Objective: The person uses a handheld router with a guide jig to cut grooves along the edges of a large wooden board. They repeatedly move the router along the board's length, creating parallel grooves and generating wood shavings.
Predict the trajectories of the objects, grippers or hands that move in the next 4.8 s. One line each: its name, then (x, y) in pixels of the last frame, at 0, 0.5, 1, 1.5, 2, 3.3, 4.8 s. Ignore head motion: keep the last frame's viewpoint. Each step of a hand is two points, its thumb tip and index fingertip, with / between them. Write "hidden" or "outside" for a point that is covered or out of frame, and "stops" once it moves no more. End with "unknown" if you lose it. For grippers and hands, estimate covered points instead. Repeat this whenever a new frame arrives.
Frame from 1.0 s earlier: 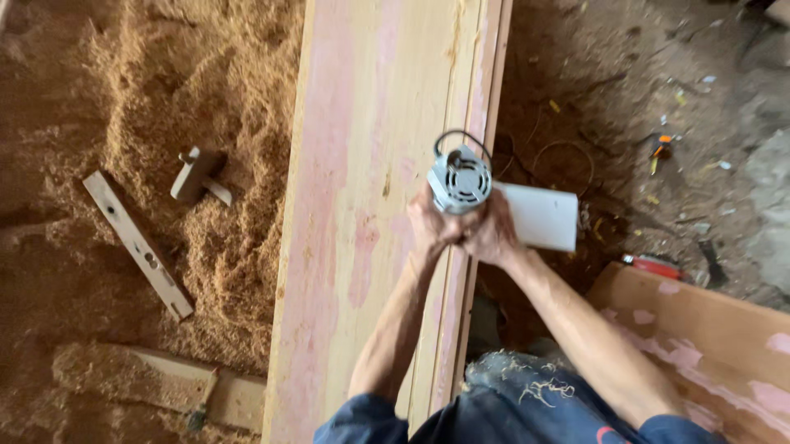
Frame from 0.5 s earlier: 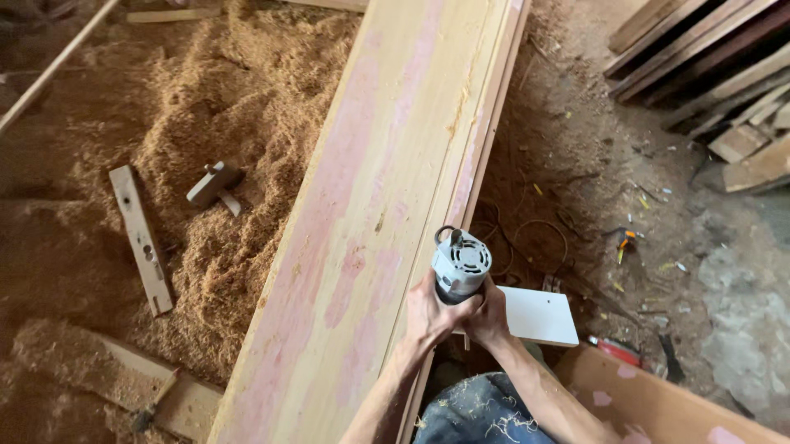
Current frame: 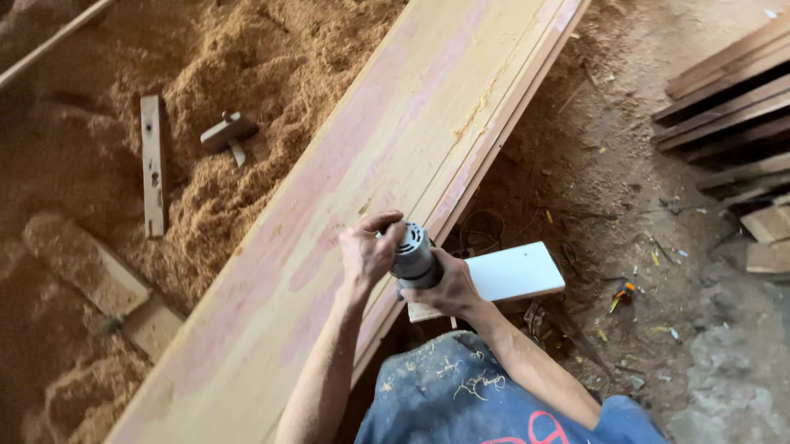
handheld router with wooden guide jig: (416, 259) (417, 263) (426, 227) (428, 234) (382, 279) (375, 308) (354, 285)
left hand: (399, 223)/(395, 212) (380, 235)/(379, 223) (348, 235)/(339, 219) (386, 279)/(369, 231) (384, 288)/(381, 260) (384, 305)/(375, 288) (367, 283)/(347, 283)
right hand: (405, 291)/(417, 253) (418, 295)/(422, 255) (424, 258)/(429, 236) (439, 223)/(419, 237) (382, 247)/(359, 271) (457, 213)/(449, 229) (445, 284)/(440, 291)

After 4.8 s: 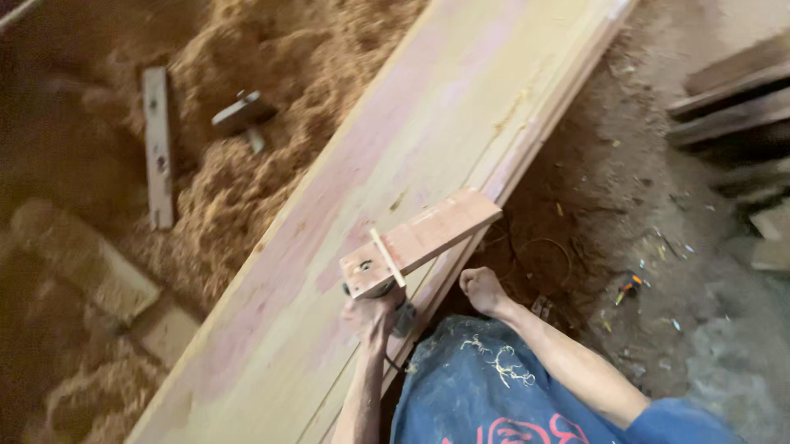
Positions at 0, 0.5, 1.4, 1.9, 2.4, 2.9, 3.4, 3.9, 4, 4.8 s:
handheld router with wooden guide jig: (385, 290) (388, 268) (381, 258) (381, 261) (402, 267) (400, 276) (382, 271) (380, 264) (378, 263) (365, 258)
left hand: (400, 288)/(376, 287) (404, 251)/(381, 244) (396, 243)/(378, 244) (396, 245)/(367, 239) (420, 268)/(386, 254) (416, 275)/(382, 266) (401, 267)/(360, 256) (394, 260)/(360, 253) (392, 257)/(357, 249) (384, 264)/(364, 244)
right hand: (472, 285)/(467, 293) (486, 285)/(475, 285) (487, 296)/(479, 299) (486, 289)/(477, 293) (489, 288)/(481, 293) (492, 284)/(486, 291) (487, 273)/(480, 279) (484, 275)/(478, 282) (483, 281)/(475, 286) (479, 333)/(471, 332)

